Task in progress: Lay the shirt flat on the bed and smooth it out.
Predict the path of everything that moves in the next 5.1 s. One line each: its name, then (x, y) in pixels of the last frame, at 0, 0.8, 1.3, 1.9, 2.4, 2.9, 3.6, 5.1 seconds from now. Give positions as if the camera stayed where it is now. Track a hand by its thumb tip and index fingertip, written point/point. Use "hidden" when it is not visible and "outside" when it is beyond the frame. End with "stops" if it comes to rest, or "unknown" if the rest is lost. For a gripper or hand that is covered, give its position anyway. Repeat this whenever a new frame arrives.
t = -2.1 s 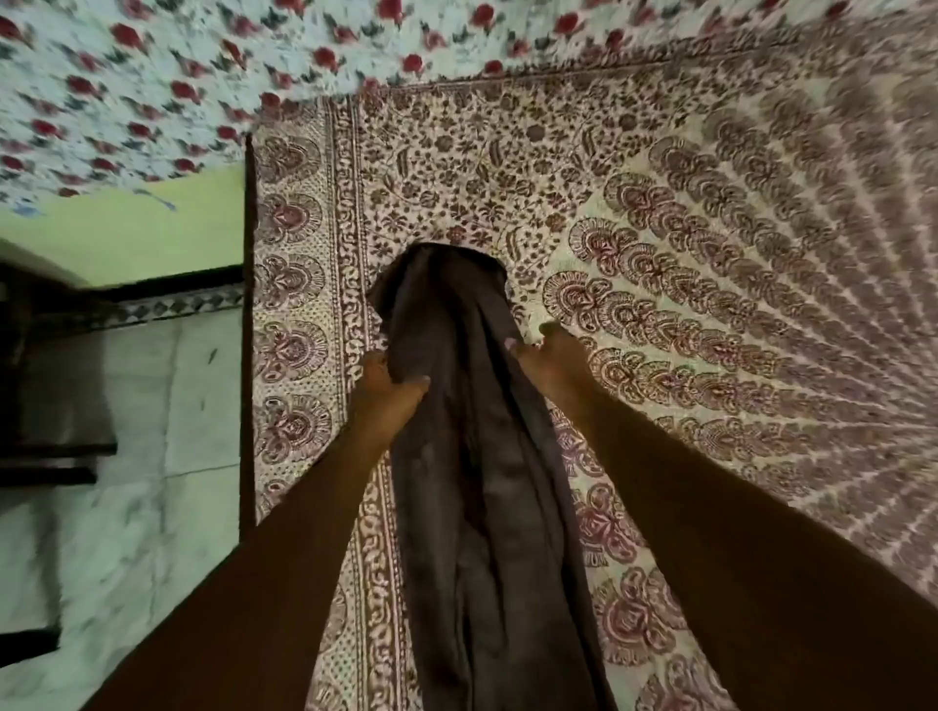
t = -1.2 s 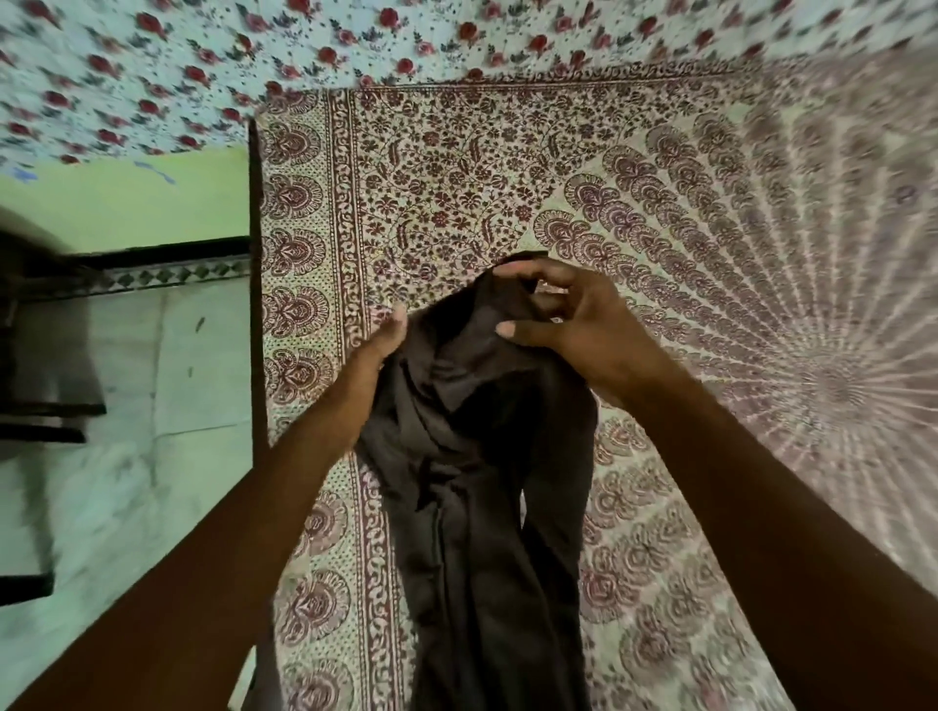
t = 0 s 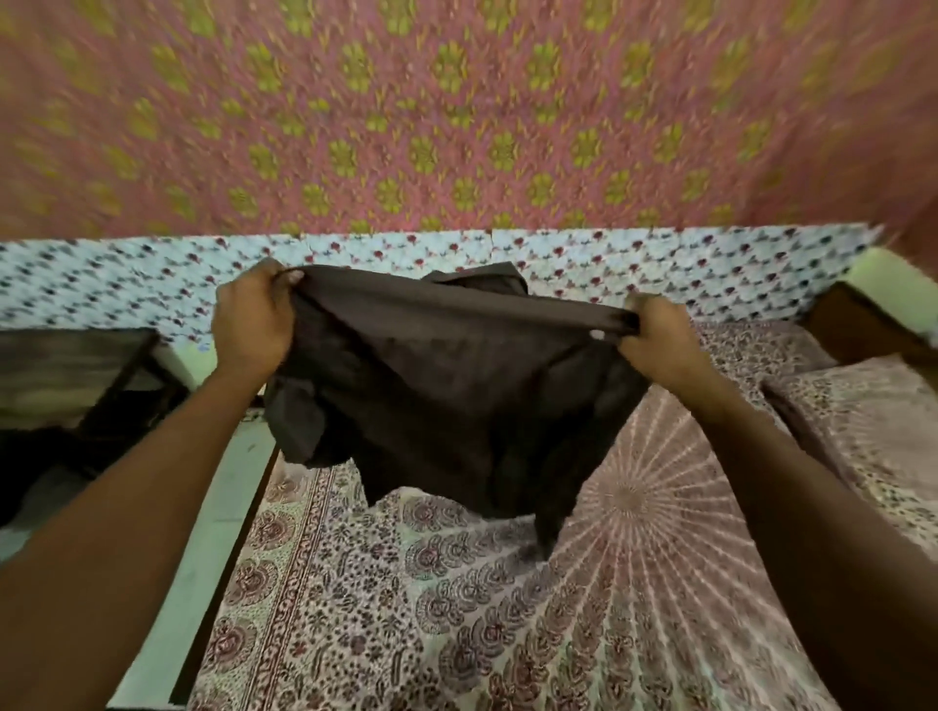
dark brown long-sleeved shirt: (454, 388) (454, 530) (480, 517) (500, 460) (492, 489) (492, 485) (489, 490) (484, 463)
left hand: (286, 268)/(287, 287) (301, 447)/(308, 462) (313, 371)/(351, 364) (409, 389)/(410, 364) (431, 427)/(431, 421) (464, 427)/(454, 435) (479, 436)/(479, 427) (448, 413)/(452, 401)
right hand: (619, 336)/(631, 333) (676, 481)/(675, 478) (680, 393)/(667, 381) (611, 388)/(606, 379) (547, 421)/(552, 422) (540, 433)/(543, 421) (518, 449)/(512, 432) (479, 421)/(481, 408)

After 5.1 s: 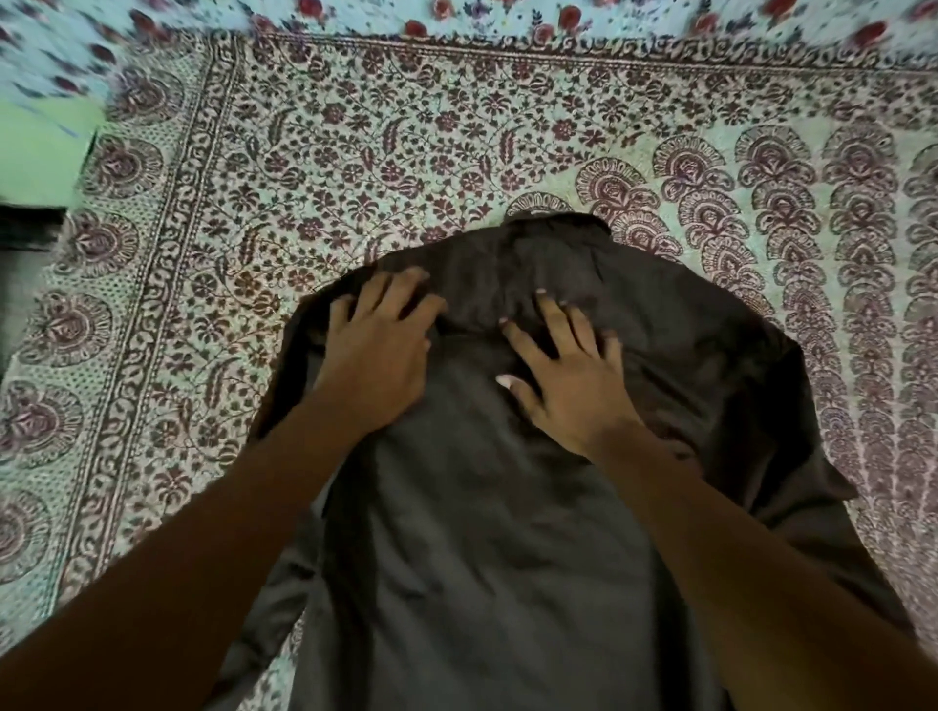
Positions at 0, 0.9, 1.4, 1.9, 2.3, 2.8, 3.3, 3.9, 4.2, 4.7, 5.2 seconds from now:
dark brown long-sleeved shirt: (513, 506) (490, 532) (533, 550) (534, 563) (544, 561) (547, 563) (554, 544) (547, 549) (526, 573) (524, 613) (520, 665)
left hand: (418, 346)/(432, 306) (414, 469)/(383, 363) (534, 544)/(499, 388) (540, 553)/(508, 386) (543, 555)/(514, 387) (542, 557)/(516, 389) (538, 552)/(508, 386) (536, 548)/(511, 391) (445, 587)/(422, 508) (419, 652)/(386, 575) outside
right hand: (508, 372)/(514, 324) (531, 438)/(548, 375) (664, 425)/(694, 368) (816, 522)/(881, 510) (908, 437)/outside (743, 468)/(790, 451) (765, 304)/(787, 284) (697, 421)/(756, 387) (575, 554)/(593, 481) (554, 637)/(580, 560) outside

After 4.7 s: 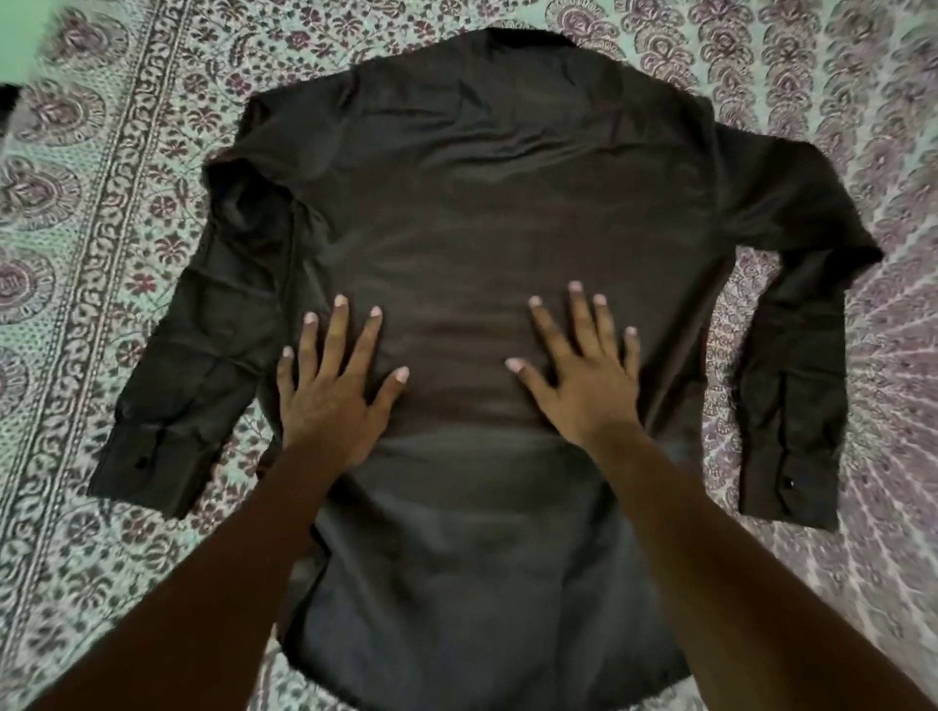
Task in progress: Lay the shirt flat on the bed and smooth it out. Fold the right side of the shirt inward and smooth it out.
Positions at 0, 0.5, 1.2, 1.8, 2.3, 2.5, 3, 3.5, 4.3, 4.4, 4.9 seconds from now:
dark brown long-sleeved shirt: (491, 344) (490, 352) (499, 366) (495, 376) (501, 367) (491, 376) (489, 361) (479, 344) (482, 350) (488, 352) (481, 367)
left hand: (400, 375)/(372, 315) (302, 531)/(267, 501) (342, 551)/(345, 472) (359, 677)/(323, 491) (356, 685)/(322, 496) (354, 684)/(321, 493) (426, 663)/(423, 554) (477, 709)/(415, 567) (629, 682)/(632, 513) (627, 674)/(665, 525) (685, 568)/(670, 461)
right hand: (516, 364)/(540, 305) (651, 530)/(719, 529) (544, 527)/(575, 478) (578, 507)/(652, 472) (372, 444)/(391, 387) (510, 497)/(568, 451) (608, 626)/(671, 582) (631, 622)/(674, 563) (740, 680)/(731, 605) (776, 645)/(764, 587) (780, 445)/(815, 428)

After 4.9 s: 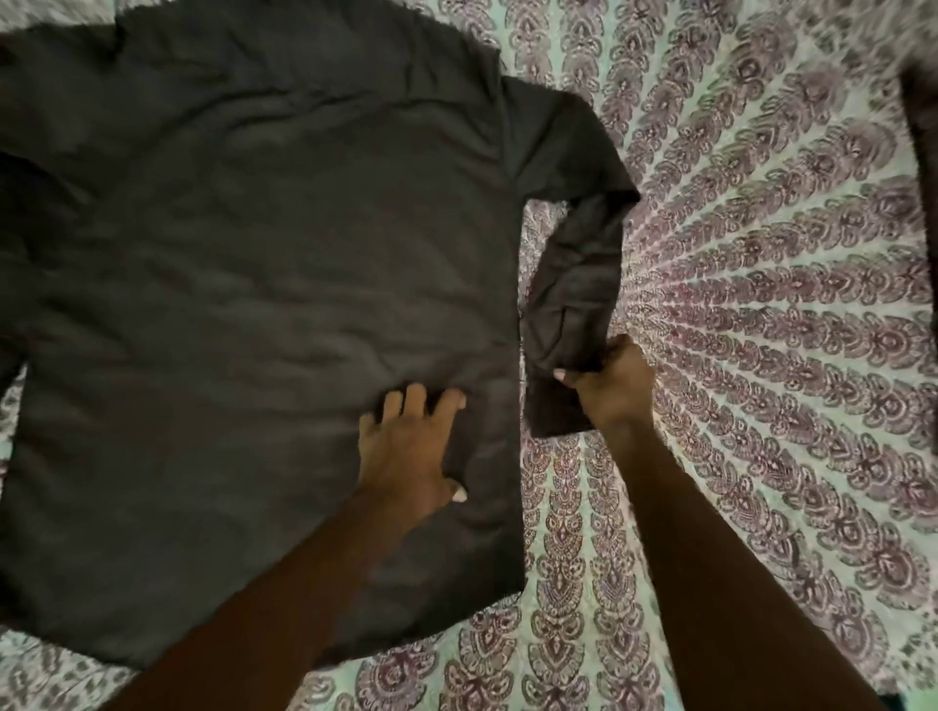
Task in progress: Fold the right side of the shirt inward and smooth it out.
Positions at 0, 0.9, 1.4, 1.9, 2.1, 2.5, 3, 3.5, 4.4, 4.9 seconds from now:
dark brown long-sleeved shirt: (278, 323) (395, 246) (470, 208) (454, 218) (422, 219) (385, 208) stops
left hand: (466, 489)/(455, 396) (703, 262)/(670, 200) (718, 206)/(695, 175) (731, 232)/(724, 187) (691, 222)/(701, 189) (525, 169)/(499, 123) (513, 198)/(452, 118) (528, 173)/(462, 119) (700, 237)/(682, 163) (709, 234)/(689, 163)
right hand: (557, 374)/(589, 356) (923, 264)/outside outside (815, 236)/(821, 197) (815, 225)/(830, 205) (638, 195)/(635, 156) (478, 114)/(478, 71) (623, 149)/(654, 122) (798, 234)/(823, 200) (816, 245)/(854, 210)

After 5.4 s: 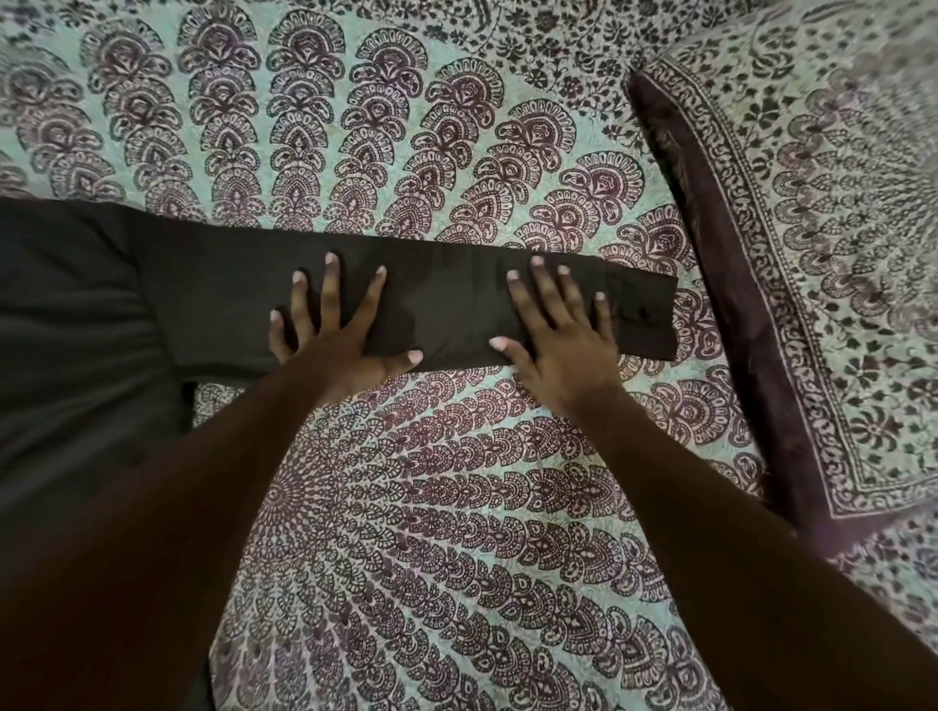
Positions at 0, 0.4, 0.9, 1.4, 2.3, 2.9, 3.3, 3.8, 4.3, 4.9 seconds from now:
left hand: (424, 358)/(386, 272) (409, 358)/(382, 273) (391, 345)/(377, 281) (247, 592)/(220, 516) outside outside outside outside outside outside
right hand: (501, 335)/(523, 272) (530, 369)/(562, 304) (527, 339)/(592, 286) (105, 378)/(84, 304) (105, 672)/(60, 597) outside outside outside outside outside

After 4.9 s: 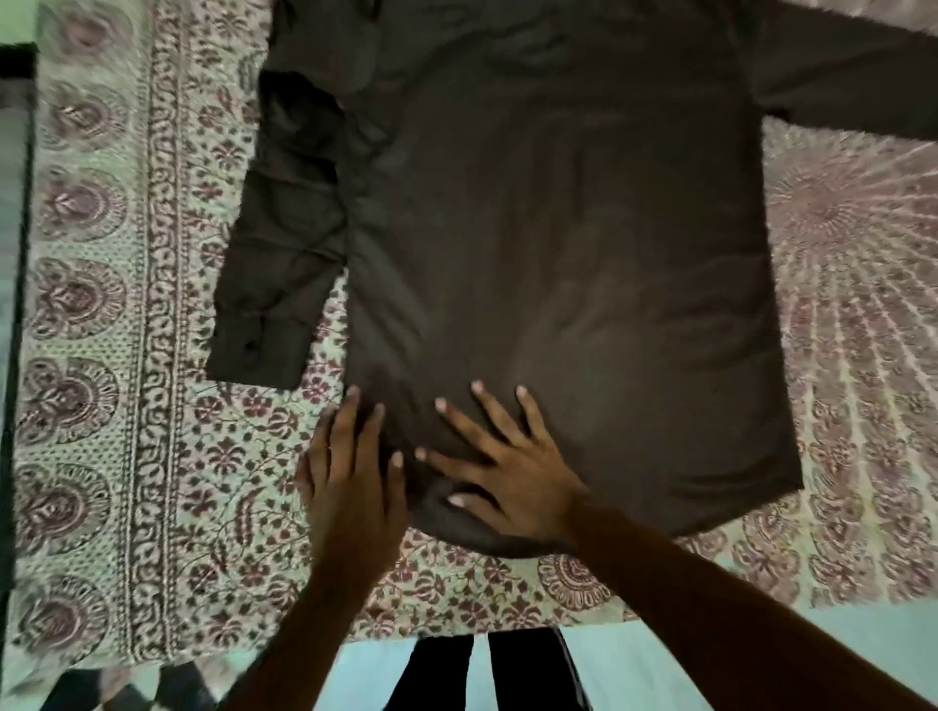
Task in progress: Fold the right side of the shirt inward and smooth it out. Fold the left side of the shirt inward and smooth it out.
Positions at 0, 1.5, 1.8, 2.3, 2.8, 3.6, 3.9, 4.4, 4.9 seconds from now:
dark brown long-sleeved shirt: (557, 242) (557, 242) (557, 242) (557, 242) (537, 206) (443, 142) (440, 115) (513, 165) (513, 165)
left hand: (397, 455)/(379, 411) (347, 306)/(358, 241) (345, 312)/(355, 240) (312, 232)/(304, 177) (167, 161)/(162, 185) (3, 63)/outside (43, 66)/(42, 40) (140, 96)/(130, 61) outside
right hand: (455, 493)/(429, 445) (374, 434)/(363, 365) (374, 510)/(336, 462) (346, 306)/(367, 235) (288, 151)/(305, 145) (171, 129)/(178, 124) (257, 37)/(287, 52) (199, 90)/(204, 28) (372, 21)/outside

